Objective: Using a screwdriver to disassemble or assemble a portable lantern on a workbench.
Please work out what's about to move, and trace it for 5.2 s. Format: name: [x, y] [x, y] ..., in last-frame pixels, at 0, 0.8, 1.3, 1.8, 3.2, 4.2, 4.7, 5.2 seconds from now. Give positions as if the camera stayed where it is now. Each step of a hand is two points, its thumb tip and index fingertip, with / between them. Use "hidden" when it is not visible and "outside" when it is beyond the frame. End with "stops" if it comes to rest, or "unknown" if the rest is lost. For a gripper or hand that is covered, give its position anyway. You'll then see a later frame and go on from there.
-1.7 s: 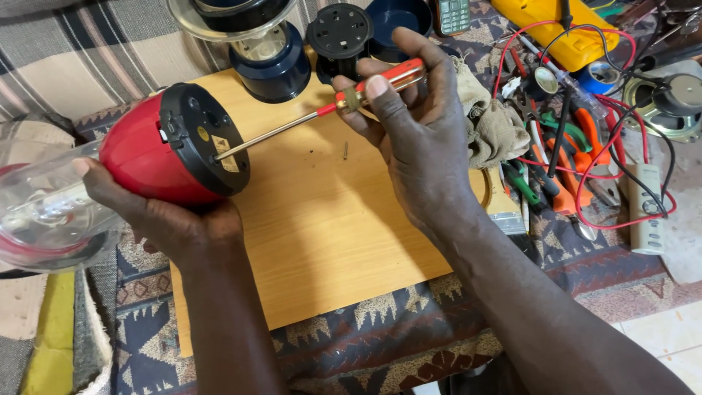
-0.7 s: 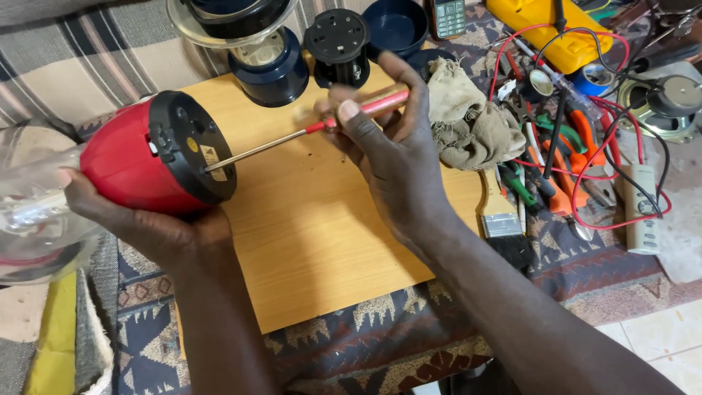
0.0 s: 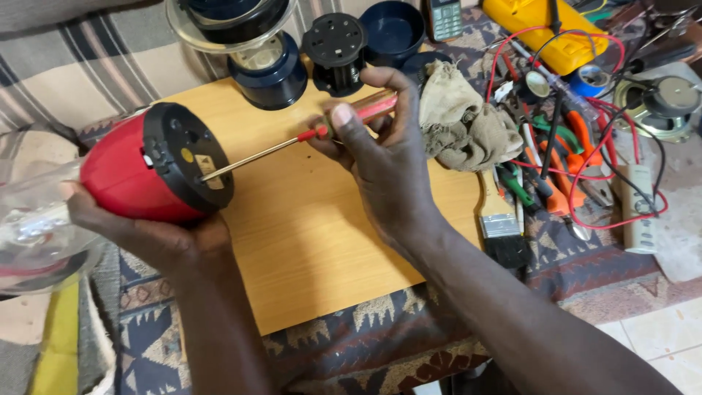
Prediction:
red lantern with clear globe: [97, 191] [111, 183] [146, 170] [150, 163] [139, 169] [134, 174] [134, 174] [123, 175]
red-handled screwdriver: [307, 135] [327, 134] [356, 124] [362, 116] [349, 124] [340, 121] [341, 125] [335, 122]
left hand: [65, 193]/[106, 142] [90, 182]/[120, 138] [132, 158]/[167, 120] [139, 158]/[172, 111] [122, 168]/[159, 111] [119, 168]/[152, 117] [120, 166]/[152, 128] [104, 164]/[144, 111]
right hand: [342, 114]/[365, 81] [357, 110]/[381, 82] [392, 111]/[415, 68] [396, 104]/[429, 42] [379, 95]/[406, 69] [380, 107]/[413, 50] [367, 98]/[397, 74] [369, 110]/[390, 78]

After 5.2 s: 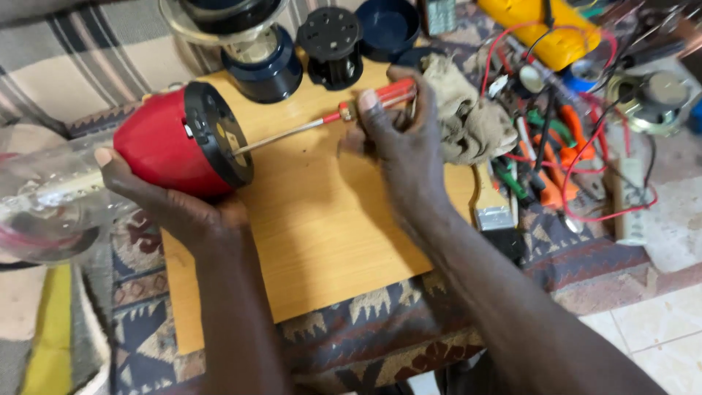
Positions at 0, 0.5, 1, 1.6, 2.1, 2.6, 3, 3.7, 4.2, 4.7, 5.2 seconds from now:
red lantern with clear globe: [118, 169] [114, 174] [92, 178] [88, 182] [91, 177] [96, 175] [97, 170] [106, 168] [107, 161] [93, 160] [96, 166]
red-handled screwdriver: [331, 117] [320, 127] [351, 116] [326, 129] [315, 133] [339, 118] [347, 91] [348, 88] [339, 90] [327, 92] [309, 97]
left hand: [100, 157]/[139, 105] [95, 168]/[128, 126] [56, 184]/[92, 126] [50, 194]/[82, 137] [58, 185]/[94, 142] [67, 184]/[98, 133] [70, 172]/[115, 124] [83, 164]/[130, 118] [92, 158]/[138, 116] [81, 168]/[122, 109] [76, 175]/[106, 112]
right hand: [365, 105]/[386, 73] [354, 120]/[381, 86] [391, 97]/[416, 71] [361, 109]/[387, 72] [337, 113]/[371, 76] [367, 95]/[402, 66] [388, 78]/[425, 44] [389, 75]/[425, 41] [377, 70]/[401, 46] [366, 83]/[391, 52] [350, 90]/[378, 45]

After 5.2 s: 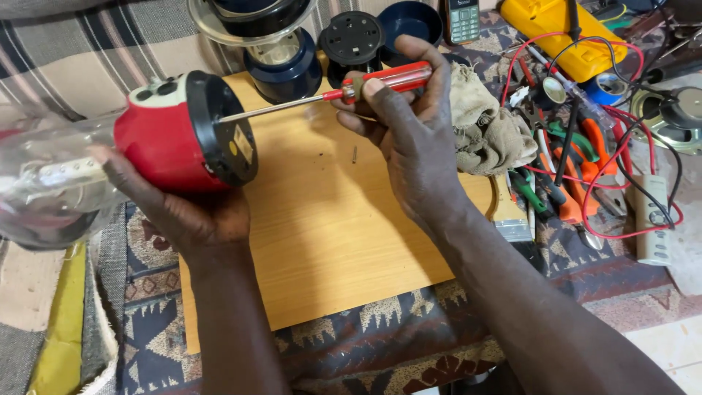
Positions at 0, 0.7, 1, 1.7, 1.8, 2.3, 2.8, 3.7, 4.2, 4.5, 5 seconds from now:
red lantern with clear globe: [118, 156] [117, 163] [104, 169] [135, 158] [134, 158] [165, 156] [177, 150] [187, 145] [193, 145] [185, 149] [194, 147]
red-handled screwdriver: [332, 95] [332, 105] [362, 98] [374, 135] [367, 136] [360, 140] [374, 170] [371, 171] [369, 178] stops
small metal screw: [354, 155] [354, 155] [354, 155] hidden hidden hidden [296, 129] [298, 121] [298, 122] [298, 123] [306, 120]
left hand: [101, 164]/[129, 103] [109, 152]/[143, 108] [92, 162]/[122, 108] [136, 146]/[179, 112] [137, 145]/[179, 112] [152, 145]/[198, 105] [168, 139]/[218, 108] [181, 132]/[233, 101] [192, 131]/[239, 104] [185, 134]/[224, 107] [198, 132]/[238, 106]
right hand: [375, 89]/[404, 45] [370, 92]/[392, 64] [404, 82]/[417, 68] [349, 155]/[374, 160] [340, 159]/[370, 160] [329, 146]/[341, 144] [306, 125]/[316, 133] [310, 117]/[315, 123] [308, 120]/[321, 133] [315, 132]/[303, 126] [312, 122]/[313, 135]

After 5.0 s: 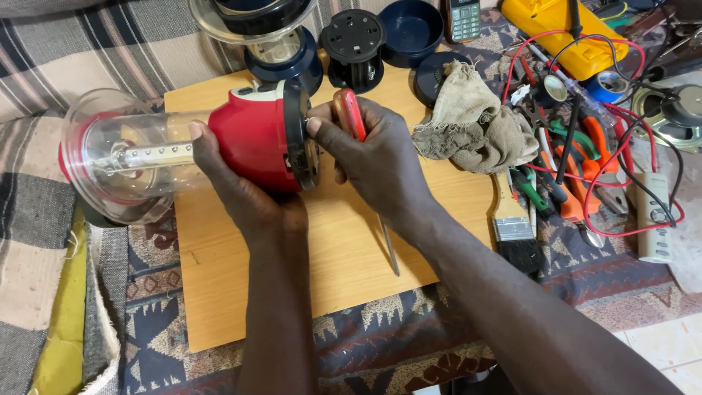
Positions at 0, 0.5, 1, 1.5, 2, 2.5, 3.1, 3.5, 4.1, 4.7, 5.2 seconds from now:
red lantern with clear globe: [193, 147] [197, 145] [199, 143] [196, 143] [188, 140] [163, 157] [168, 166] stops
red-handled screwdriver: [371, 179] [373, 174] [375, 172] [375, 169] [376, 179] [396, 106] [411, 80] [397, 84] [393, 87] [402, 86] [393, 88]
left hand: [197, 132]/[237, 106] [200, 128]/[241, 106] [207, 128]/[246, 109] [198, 128]/[241, 105] [190, 130]/[233, 100] [160, 141]/[204, 110] [158, 145]/[201, 118] stops
right hand: [311, 122]/[312, 134] [319, 121]/[326, 134] [320, 117]/[329, 134] [313, 128]/[320, 128] [314, 141]/[321, 140] [435, 41]/[404, 50] [452, 55]/[492, 22] [437, 57]/[477, 23] [433, 60]/[472, 28] [442, 62]/[479, 36] [432, 62]/[469, 36]

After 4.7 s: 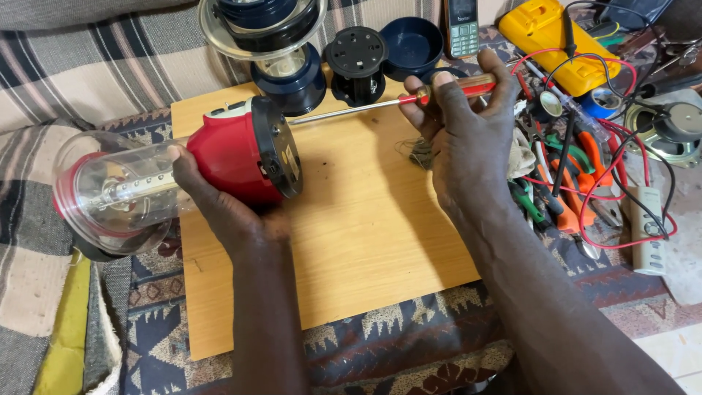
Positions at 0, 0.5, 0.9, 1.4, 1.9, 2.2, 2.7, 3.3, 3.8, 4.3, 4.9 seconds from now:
red-handled screwdriver: [406, 100] [397, 102] [393, 99] [391, 95] [392, 97] stops
right hand: [445, 78]/[481, 53] [436, 78]/[471, 53] [450, 76]/[470, 47] [426, 84]/[471, 44] [430, 74]/[468, 39] [429, 95]/[468, 43] [430, 86]/[468, 46] [438, 81]/[468, 54] [428, 80]/[469, 51] [437, 76]/[479, 45] [435, 76]/[465, 50]

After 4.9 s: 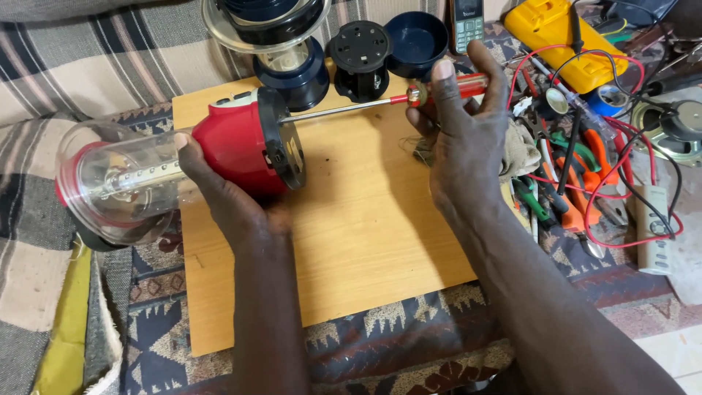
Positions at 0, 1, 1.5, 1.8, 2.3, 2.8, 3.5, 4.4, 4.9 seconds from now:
red lantern with clear globe: [183, 162] [183, 161] [182, 162] [182, 162] [183, 160] [192, 157] [186, 163] [159, 170] [174, 183]
red-handled screwdriver: [398, 99] [397, 96] [394, 93] [394, 96] [394, 88] [411, 91] [403, 88] [392, 72] [397, 97]
left hand: [183, 144]/[220, 125] [184, 141]/[218, 124] [182, 143]/[218, 125] [182, 143]/[216, 124] [180, 142]/[220, 123] [197, 138]/[239, 121] [185, 142]/[233, 127] [153, 147]/[219, 137] [172, 160]/[231, 160]
right hand: [442, 74]/[472, 48] [433, 76]/[471, 49] [431, 78]/[475, 41] [435, 70]/[475, 45] [427, 73]/[477, 35] [450, 68]/[488, 41] [446, 57]/[475, 34] [413, 65]/[462, 19] [426, 69]/[463, 51]

